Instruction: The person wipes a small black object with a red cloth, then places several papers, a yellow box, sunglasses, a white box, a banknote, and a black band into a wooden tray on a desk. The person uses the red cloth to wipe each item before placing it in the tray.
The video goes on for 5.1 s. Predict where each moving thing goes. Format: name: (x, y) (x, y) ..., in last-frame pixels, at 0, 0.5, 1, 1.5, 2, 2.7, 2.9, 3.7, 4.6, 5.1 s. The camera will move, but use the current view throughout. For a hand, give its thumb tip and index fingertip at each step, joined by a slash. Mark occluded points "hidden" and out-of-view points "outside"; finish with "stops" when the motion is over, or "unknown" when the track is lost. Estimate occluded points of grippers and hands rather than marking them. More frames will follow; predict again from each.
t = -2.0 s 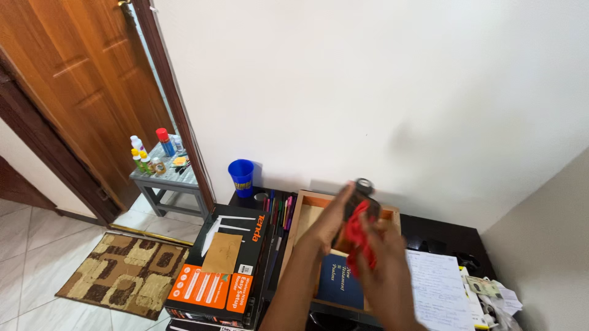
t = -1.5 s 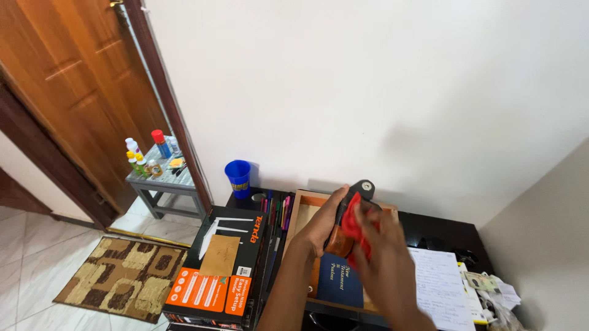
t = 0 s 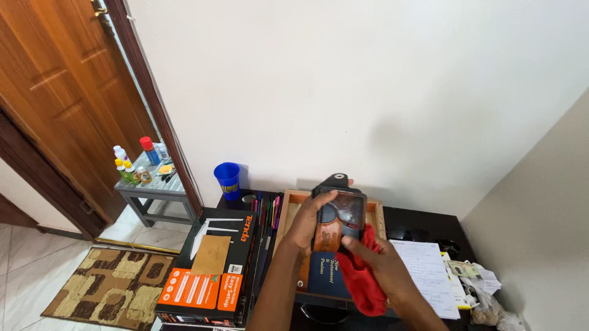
black and brown leather wallet: (338, 221) (342, 218) (352, 217) (352, 198) (343, 207) (320, 217) (336, 228) (335, 281) (340, 276) (327, 275)
red cloth: (362, 278) (369, 276) (376, 262) (342, 228) (298, 224) (356, 246) (355, 248) (359, 289) (369, 277) (441, 327)
left hand: (334, 193)/(348, 185) (337, 193)/(340, 180) (346, 196)/(350, 190) (336, 182)/(354, 195) (311, 192)/(349, 197) (314, 200)/(311, 203) (332, 216)/(332, 229) (329, 270)/(333, 257) (347, 259)/(346, 264) (428, 268)/(421, 270)
right hand: (350, 238)/(347, 242) (356, 231)/(355, 247) (365, 220)/(368, 237) (340, 228)/(347, 204) (290, 226)/(302, 220) (348, 216)/(347, 233) (343, 222)/(342, 241) (343, 279)/(349, 275) (367, 271)/(371, 274) (445, 316)/(446, 318)

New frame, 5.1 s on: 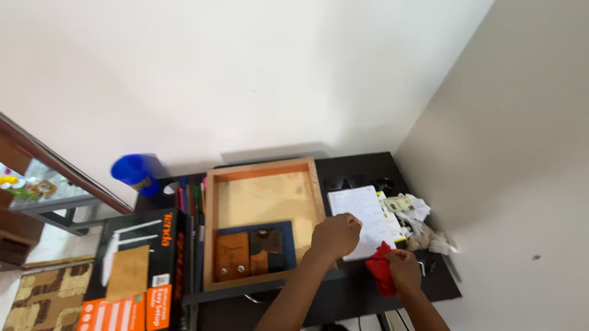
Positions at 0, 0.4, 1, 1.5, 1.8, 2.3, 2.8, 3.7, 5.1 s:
red cloth: (381, 268) (394, 284) (394, 266) stops
stack of handwritten sheets: (363, 218) (363, 218) (366, 219) (371, 195) (354, 184) (294, 213) (273, 207) (258, 200) (259, 201)
left hand: (357, 224)/(353, 226) (376, 236)/(370, 243) (359, 214)/(355, 218) (345, 207)/(327, 204) (331, 196)/(320, 190) (266, 217)/(267, 207) (234, 206)/(227, 213) (245, 233)/(232, 237) (240, 209)/(242, 221)
right hand: (387, 253)/(389, 253) (398, 258)/(398, 262) (376, 231)/(380, 237) (390, 209)/(386, 212) (372, 199)/(369, 203) (322, 194)/(320, 200) (308, 209)/(310, 209) (286, 218)/(287, 223) (290, 219)/(298, 215)

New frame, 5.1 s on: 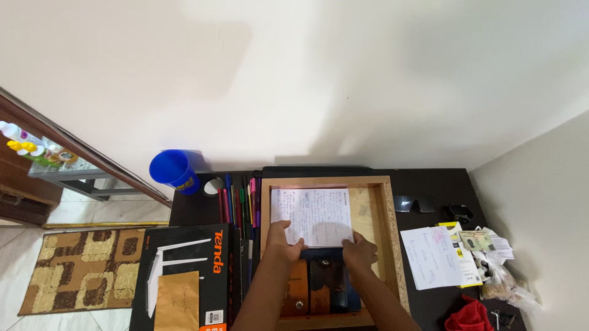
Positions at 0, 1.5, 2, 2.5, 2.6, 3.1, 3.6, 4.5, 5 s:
stack of handwritten sheets: (312, 217) (309, 218) (309, 216) (300, 219) stops
small white paper notes: (431, 257) (431, 257) (431, 257) (431, 257) (431, 257) (431, 257) (420, 256) (416, 255) (425, 249)
left hand: (288, 223)/(285, 233) (284, 229)/(281, 233) (300, 246)/(274, 245) (316, 254)/(303, 244) (322, 268)/(307, 251) (315, 266)/(306, 252) (409, 257)/(407, 246) (414, 276)/(392, 263) (423, 274)/(404, 266)
right hand: (344, 242)/(352, 236) (351, 246)/(352, 234) (338, 245)/(354, 227) (348, 262)/(353, 263) (348, 263)/(353, 262) (345, 263)/(351, 256) (429, 259)/(434, 252) (439, 265)/(438, 259) (445, 268)/(443, 255)

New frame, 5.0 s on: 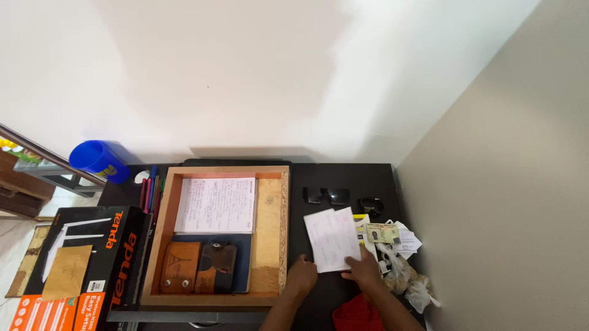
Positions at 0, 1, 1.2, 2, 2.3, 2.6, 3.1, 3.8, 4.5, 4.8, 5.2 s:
small white paper notes: (332, 239) (275, 210) (257, 217) (195, 221) (192, 226) (195, 219) (192, 221) (200, 221) (214, 208) (208, 207) (208, 206)
left hand: (318, 262)/(309, 256) (282, 228)/(283, 230) (246, 223)/(250, 224) (171, 220)/(177, 229) (169, 228)/(169, 227) (166, 224)/(177, 224) (167, 225)/(182, 223) (180, 226)/(184, 217) (194, 229)/(194, 224) (192, 229)/(196, 220) (196, 229)/(203, 220)
right hand: (346, 258)/(353, 247) (302, 225)/(299, 231) (284, 226)/(282, 230) (215, 230)/(219, 235) (211, 231)/(216, 234) (218, 231)/(222, 234) (208, 230)/(212, 240) (220, 228)/(230, 225) (232, 221)/(245, 217) (213, 223)/(233, 210) (217, 224)/(230, 205)

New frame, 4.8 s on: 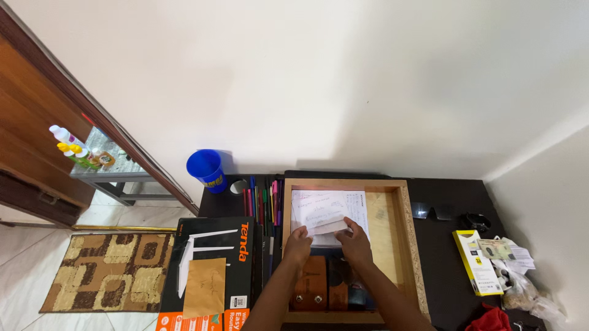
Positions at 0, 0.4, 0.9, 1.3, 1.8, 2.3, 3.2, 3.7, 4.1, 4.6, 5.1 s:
red cloth: (489, 321) (489, 321) (489, 321) (489, 321) (489, 321) (489, 321) (489, 321) (489, 321) (489, 321) outside (570, 238)
yellow and white box: (477, 262) (477, 262) (477, 262) (477, 262) (477, 262) (477, 262) (464, 261) (466, 258) (468, 252) (475, 224) (494, 210)
left hand: (309, 239)/(303, 229) (310, 239)/(309, 229) (312, 241)/(310, 231) (311, 241)/(311, 231) (310, 242)/(309, 232) (321, 220)/(318, 210) (417, 250)/(414, 243) (427, 256)/(422, 248) (458, 246)/(441, 252) (460, 217)/(463, 223) (467, 214)/(476, 218)
right hand: (336, 234)/(347, 220) (339, 235)/(349, 216) (328, 244)/(323, 221) (331, 232)/(345, 208) (333, 227)/(354, 205) (372, 228)/(370, 220) (455, 282)/(489, 273) (457, 276)/(485, 265) (472, 261)/(455, 269) (475, 319)/(470, 311) (552, 237)/(552, 217)

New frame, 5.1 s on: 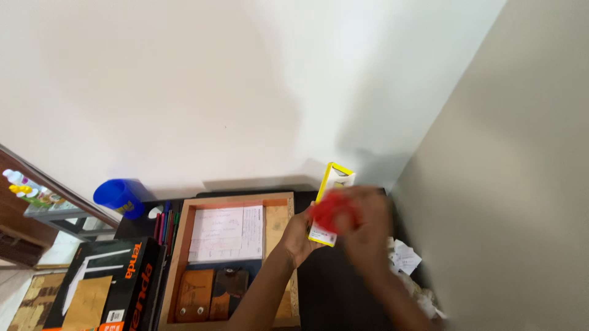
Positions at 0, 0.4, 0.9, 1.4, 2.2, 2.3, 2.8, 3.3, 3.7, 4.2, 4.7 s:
red cloth: (333, 211) (344, 196) (330, 232) (348, 212) (324, 245) (350, 233) (356, 243) (352, 257) (391, 237) (319, 252) (323, 259)
yellow and white box: (332, 198) (331, 210) (338, 182) (336, 215) (334, 215) (334, 234) (330, 230) (333, 231) (323, 227) (314, 228) (316, 246)
left hand: (313, 204)/(330, 207) (313, 207)/(334, 213) (320, 182)/(339, 197) (322, 212)/(330, 207) (328, 223)/(333, 217) (335, 221)/(342, 233) (335, 238)/(336, 231) (339, 215)/(336, 223) (326, 205)/(329, 206) (299, 204)/(330, 219) (306, 221)/(324, 232)
right hand: (342, 213)/(339, 196) (346, 199)/(344, 186) (338, 216)/(331, 209) (347, 201)/(349, 196) (328, 233)/(324, 220) (348, 220)/(347, 211) (356, 225)/(353, 219) (354, 224)/(348, 223) (400, 209)/(393, 210) (312, 246)/(318, 235) (304, 259)/(309, 246)

